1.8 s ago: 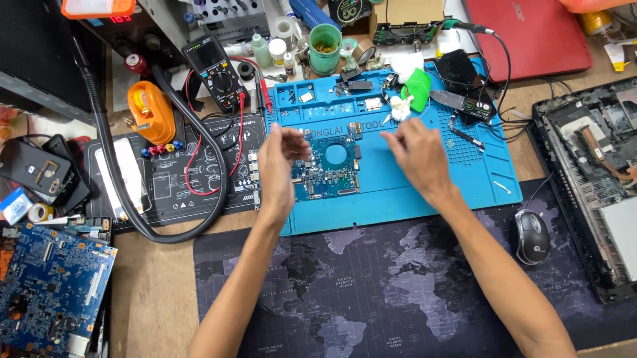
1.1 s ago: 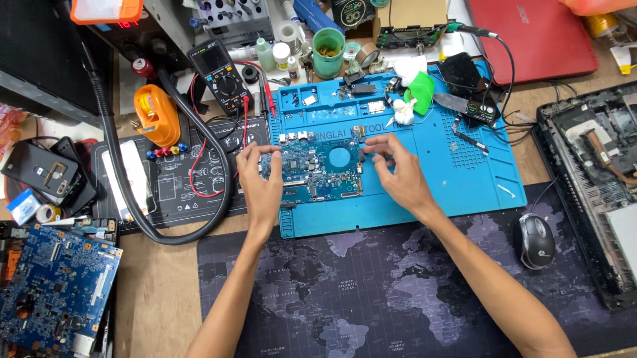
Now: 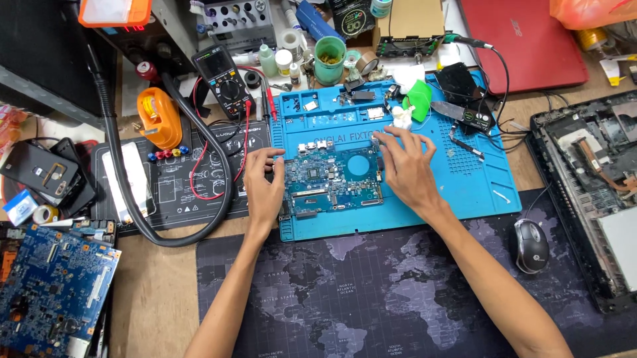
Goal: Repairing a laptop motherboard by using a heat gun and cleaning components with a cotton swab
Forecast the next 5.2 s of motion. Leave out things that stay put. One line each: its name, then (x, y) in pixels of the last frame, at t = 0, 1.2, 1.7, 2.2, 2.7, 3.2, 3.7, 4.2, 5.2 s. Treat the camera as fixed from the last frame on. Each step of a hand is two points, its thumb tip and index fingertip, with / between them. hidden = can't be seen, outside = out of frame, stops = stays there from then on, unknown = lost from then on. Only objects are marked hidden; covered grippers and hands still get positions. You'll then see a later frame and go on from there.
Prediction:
white cotton wad: (401, 117) (336, 172) (337, 172) (345, 173) (404, 139) (406, 136) (409, 142) stops
small dropper bottle with white tip: (295, 74) (295, 74) (295, 74) (295, 74) (295, 74) (295, 74) (295, 74) (293, 72) (368, 131)
left hand: (279, 161)/(284, 154) (275, 144)/(283, 142) stops
right hand: (383, 147)/(374, 136) (344, 175)/(342, 177) (348, 172)/(346, 177) (351, 176)/(350, 178) (410, 139)/(409, 136) (364, 153)/(369, 156) (318, 111)/(319, 110) (289, 80)/(301, 74) (362, 138)/(363, 125)

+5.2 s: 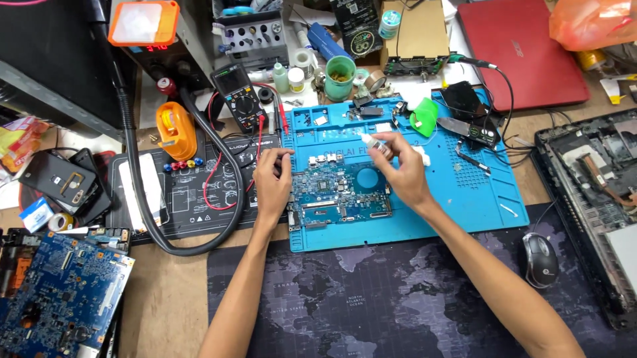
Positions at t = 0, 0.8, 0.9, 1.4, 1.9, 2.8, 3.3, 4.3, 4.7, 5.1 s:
small dropper bottle with white tip: (377, 145) (369, 176) (369, 176) (381, 169) (372, 180) (366, 182) stops
left hand: (286, 156)/(293, 154) (285, 157)/(293, 154) (286, 157)/(294, 154) (304, 163)/(307, 164) (296, 158)/(297, 158) stops
right hand: (372, 152)/(373, 139) (367, 183)/(367, 171) (366, 183)/(366, 171) (381, 172)/(380, 162) (368, 186)/(369, 175) (363, 185)/(361, 177) stops

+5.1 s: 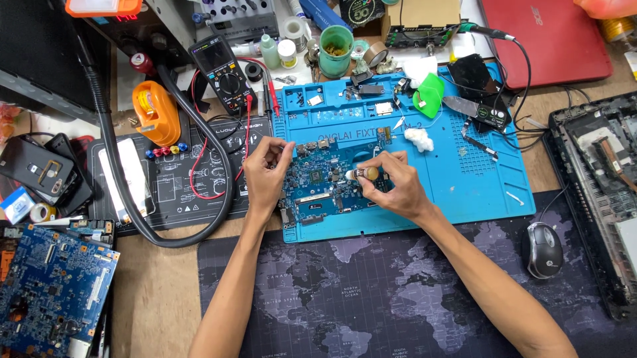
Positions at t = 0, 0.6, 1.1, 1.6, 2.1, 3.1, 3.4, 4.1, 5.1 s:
small dropper bottle with white tip: (365, 174) (356, 115) (295, 66) (296, 69) stops
black heat gun with hose: (82, 46) (82, 46) (82, 46) (82, 46) (78, 46) (219, 96) (328, 156) (347, 191) (239, 153)
left hand: (292, 143)/(290, 148) (284, 141)/(287, 144) (244, 130)/(249, 135) (111, 66)/(75, 56) (87, 50)/(78, 55) (203, 130)/(182, 116) (285, 173)/(297, 160) (357, 200)/(343, 161) (223, 146)/(236, 135)
right hand: (361, 177)/(359, 168) (350, 129)/(352, 113) (296, 75)/(302, 62) (264, 70)/(278, 52) (238, 167)/(240, 160) (285, 202)/(275, 200) (314, 177)/(306, 153) (339, 193)/(339, 180) (244, 14)/outside

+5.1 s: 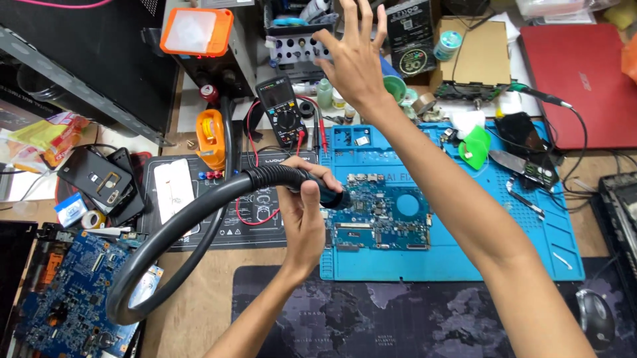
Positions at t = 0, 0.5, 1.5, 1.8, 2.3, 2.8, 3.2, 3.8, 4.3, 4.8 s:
black heat gun with hose: (317, 189) (316, 201) (408, 142) (417, 128) (411, 127) (408, 128) (410, 126) (412, 181) (408, 176) (411, 172)
metal tweezers: hidden (356, 44) (466, 157) (456, 142) (441, 144) (438, 146) (440, 148) (445, 196) (437, 204) (435, 203)
left hand: (308, 182)/(313, 171) (297, 196)/(304, 178) (401, 118)/(395, 107) (419, 116)/(412, 101) (410, 115)/(406, 101) (408, 117)/(404, 104) (411, 118)/(406, 105) (409, 158)/(409, 143) (417, 171)/(414, 160) (419, 173)/(416, 162)
right hand: (313, 57)/(318, 37) (335, 35)/(340, 33) (452, 159)/(449, 146) (444, 147)/(443, 135) (433, 149)/(436, 139) (432, 150)/(435, 140) (433, 152)/(437, 145) (431, 202)/(434, 193) (421, 209)/(424, 201) (422, 208)/(423, 200)

